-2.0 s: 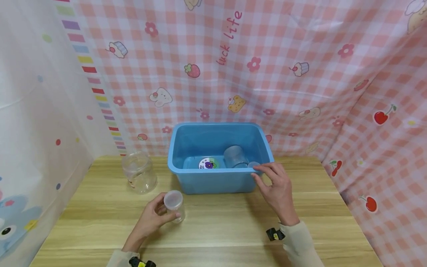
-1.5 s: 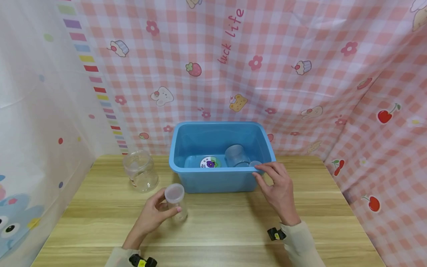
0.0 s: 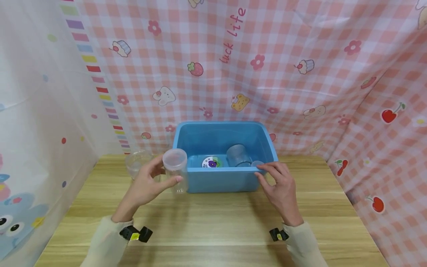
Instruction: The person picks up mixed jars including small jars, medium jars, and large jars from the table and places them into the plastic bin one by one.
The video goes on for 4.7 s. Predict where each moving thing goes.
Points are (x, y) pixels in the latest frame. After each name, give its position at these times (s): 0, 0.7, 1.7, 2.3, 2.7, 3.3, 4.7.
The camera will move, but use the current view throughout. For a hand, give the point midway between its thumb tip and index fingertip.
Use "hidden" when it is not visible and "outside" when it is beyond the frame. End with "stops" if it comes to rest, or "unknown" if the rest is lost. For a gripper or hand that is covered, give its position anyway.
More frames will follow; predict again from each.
small clear plastic jar with translucent lid: (176, 171) (183, 146) (201, 162) stops
left hand: (180, 164) (188, 142) (188, 136) (171, 137) (161, 141) (150, 147) (145, 167)

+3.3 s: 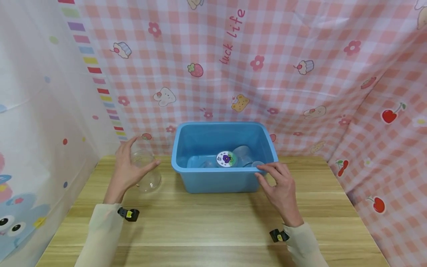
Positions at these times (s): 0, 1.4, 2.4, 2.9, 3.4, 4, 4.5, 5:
large clear plastic jar: (145, 171) (145, 172) (145, 170) (147, 164) (146, 157) (146, 150) (151, 140) (163, 130)
left hand: (150, 148) (146, 168) (146, 164) (148, 158) (148, 153) (149, 147) (154, 140) (164, 129)

